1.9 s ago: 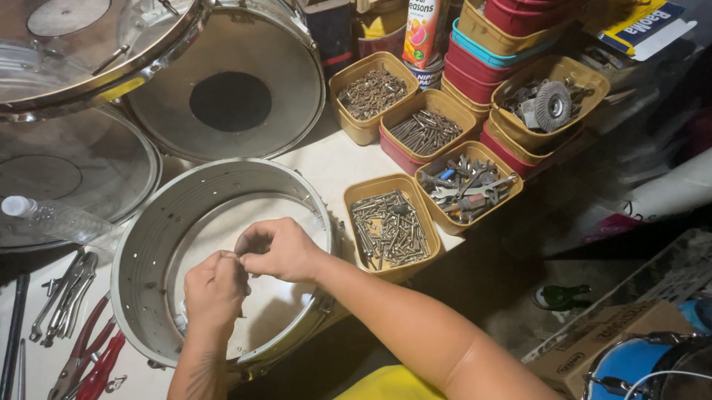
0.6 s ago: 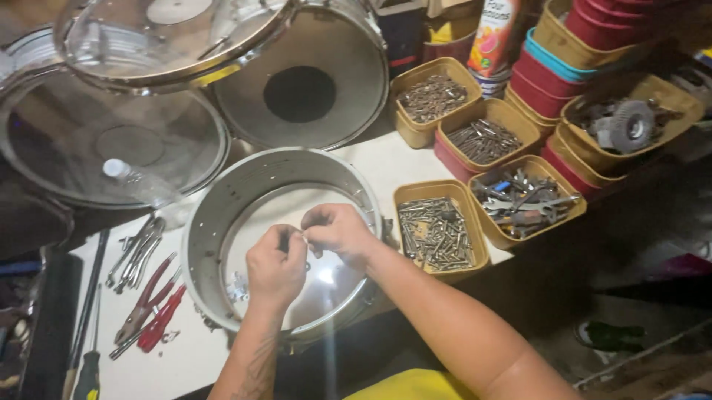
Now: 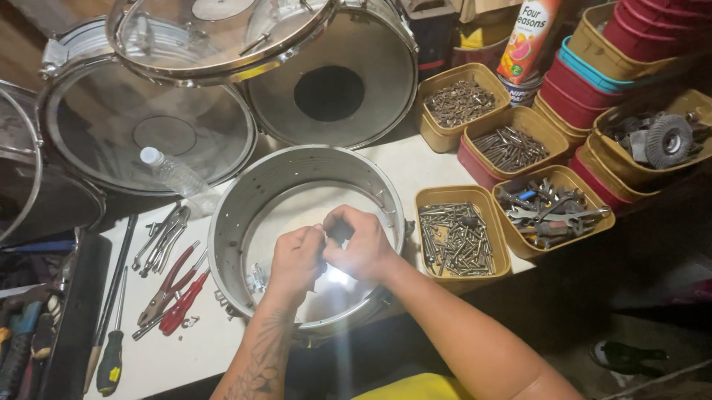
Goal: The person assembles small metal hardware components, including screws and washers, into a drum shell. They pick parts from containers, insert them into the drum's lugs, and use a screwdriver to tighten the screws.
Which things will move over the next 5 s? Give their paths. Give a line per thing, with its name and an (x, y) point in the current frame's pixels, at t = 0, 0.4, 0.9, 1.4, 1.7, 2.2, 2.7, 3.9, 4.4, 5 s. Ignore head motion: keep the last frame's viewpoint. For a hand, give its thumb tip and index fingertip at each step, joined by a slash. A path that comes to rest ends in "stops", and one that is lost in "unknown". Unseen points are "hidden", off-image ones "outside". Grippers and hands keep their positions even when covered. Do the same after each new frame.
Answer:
small chrome bracket plate: (322, 264) (317, 262) (328, 266) (320, 254) (314, 249) (314, 252) (311, 255) (314, 235) (314, 231) (314, 227)
small silver screw: (328, 230) (329, 231) hidden hidden hidden hidden (318, 225) hidden hidden (338, 215)
left hand: (318, 228)/(326, 252) (326, 233)/(325, 234) (319, 231)/(330, 246) (316, 226)/(319, 250) (311, 222)/(320, 240) (308, 219)/(322, 222) (316, 218)/(319, 225) (303, 221)/(301, 211) (298, 222)/(299, 214) (296, 219)/(294, 214)
right hand: (331, 242)/(325, 226) (329, 233)/(331, 217) (329, 236)/(329, 223) (334, 237)/(330, 225) (350, 212)/(343, 206) (352, 208)/(340, 209) (319, 232)/(315, 221) (344, 217)/(341, 216) (334, 216)/(334, 220) (336, 217)/(335, 215)

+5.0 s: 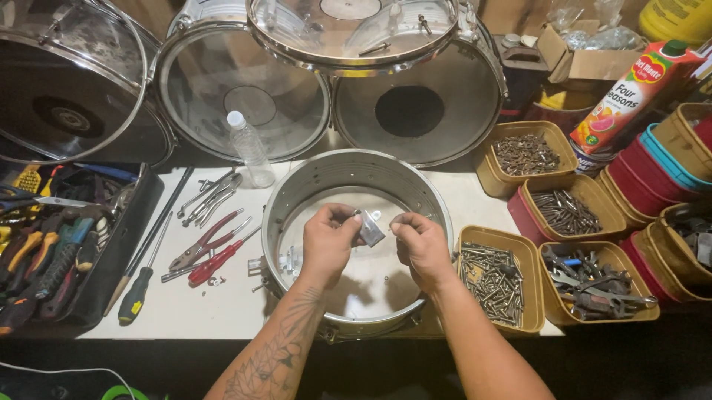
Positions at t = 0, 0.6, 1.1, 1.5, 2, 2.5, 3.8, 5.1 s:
small chrome bracket plate: (370, 230) (369, 233) (370, 234) (371, 235) (376, 233) (391, 220) (381, 224) (384, 226)
left hand: (357, 217)/(355, 212) (369, 228)/(371, 227) (371, 232)/(374, 231) (374, 234)/(375, 235) (366, 214)/(371, 220) (373, 232)/(376, 218) (381, 226)/(382, 218) (381, 230)/(377, 218)
right hand: (393, 226)/(391, 224) (376, 237)/(378, 233) (375, 237)/(377, 235) (376, 237)/(385, 225) (379, 235)/(382, 235) (388, 227)/(391, 218) (385, 228)/(381, 219) (390, 230)/(385, 223)

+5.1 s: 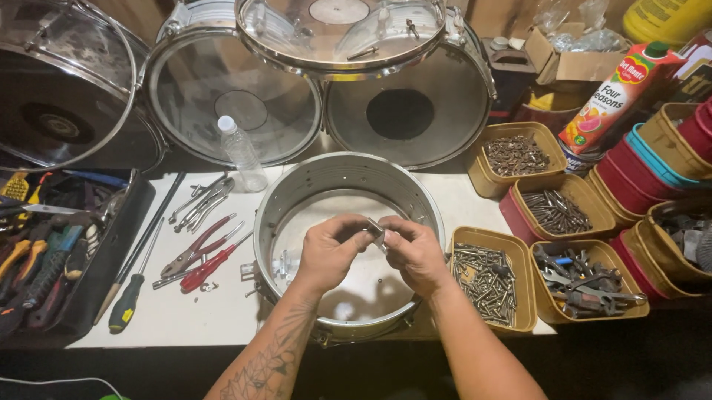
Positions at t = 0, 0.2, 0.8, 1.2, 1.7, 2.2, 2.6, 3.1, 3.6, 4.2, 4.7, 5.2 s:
small chrome bracket plate: (376, 229) (375, 229) (365, 228) (357, 222) (361, 225) (361, 226) (361, 227) (365, 226) (366, 226) (364, 226) (364, 225) (378, 224)
small silver screw: hidden hidden hidden hidden (373, 218) (378, 219) (376, 223) (374, 225) (372, 235) (371, 235) (369, 233) hidden
left hand: (372, 233)/(369, 221) (371, 233)/(367, 220) (368, 229)/(369, 230) (358, 225)/(357, 222) (362, 235)/(359, 225) (361, 237)/(355, 228) (362, 236)/(356, 228) (367, 234)/(363, 229) (364, 235)/(358, 227) (363, 232)/(361, 229) (362, 232)/(359, 229) (381, 244)/(376, 228)
right hand: (382, 233)/(377, 225) (382, 232)/(378, 226) (404, 230)/(395, 213) (397, 240)/(394, 215) (392, 243)/(387, 213) (392, 227)/(391, 212) (384, 232)/(386, 213) (375, 234)/(386, 215) (371, 239)/(384, 217) (372, 238)/(379, 221) (371, 236)/(378, 221) (387, 227)/(399, 209)

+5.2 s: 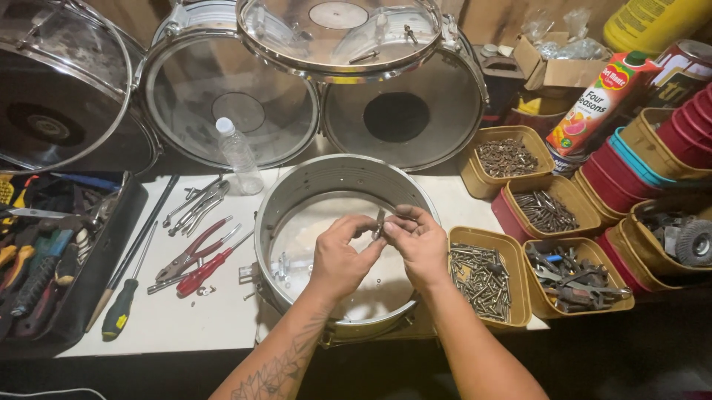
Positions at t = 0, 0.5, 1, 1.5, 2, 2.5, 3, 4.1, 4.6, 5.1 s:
small chrome bracket plate: (379, 223) (378, 225) (381, 222) (379, 225) (379, 224) (378, 222) (377, 222) (363, 234) stops
left hand: (384, 242)/(379, 226) (382, 239)/(374, 229) (387, 240)/(377, 226) (387, 247)/(377, 226) (383, 243)/(375, 226) (381, 240)/(370, 224) (381, 238)/(372, 223) (361, 243)/(360, 240) (363, 242)/(361, 244) (363, 246)/(366, 242)
right hand: (388, 226)/(399, 209) (386, 230)/(393, 213) (390, 227)/(397, 214) (388, 228)/(397, 215) (385, 225)/(392, 217) (383, 224)/(379, 221) (380, 231)/(381, 223) (366, 243)/(365, 238) (366, 245)/(365, 241) (371, 241)/(368, 242)

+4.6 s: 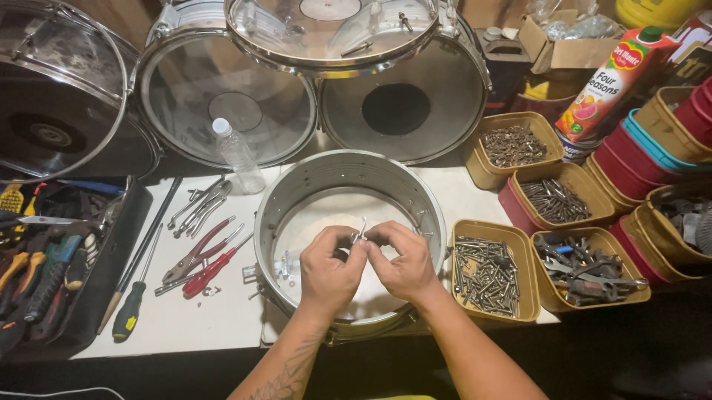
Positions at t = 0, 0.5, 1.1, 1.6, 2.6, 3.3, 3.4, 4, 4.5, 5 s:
left hand: (359, 240)/(358, 242) (361, 244)/(363, 239) (373, 253)/(365, 238) stops
right hand: (363, 242)/(362, 238) (368, 238)/(365, 239) (376, 241)/(371, 234) (377, 235)/(371, 230) (371, 243)/(377, 227) (372, 243)/(381, 228) (371, 245)/(380, 228) (375, 242)/(383, 228) stops

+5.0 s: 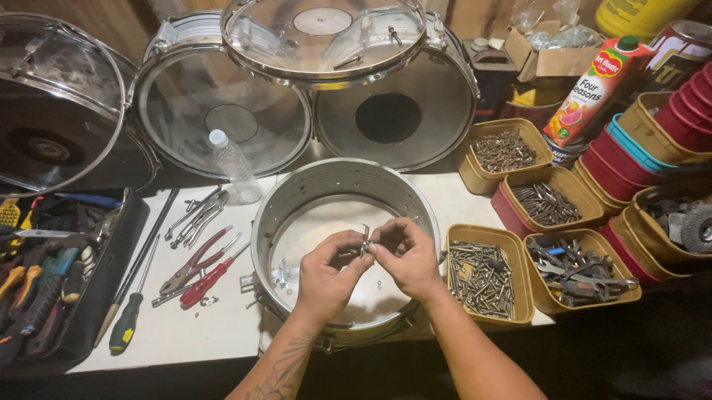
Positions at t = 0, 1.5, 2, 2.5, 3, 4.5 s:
right hand: (373, 246)/(382, 231) (370, 238)/(366, 245) (371, 238)/(367, 251) (367, 242)/(365, 253) (368, 239)/(364, 249) (381, 238)/(370, 246)

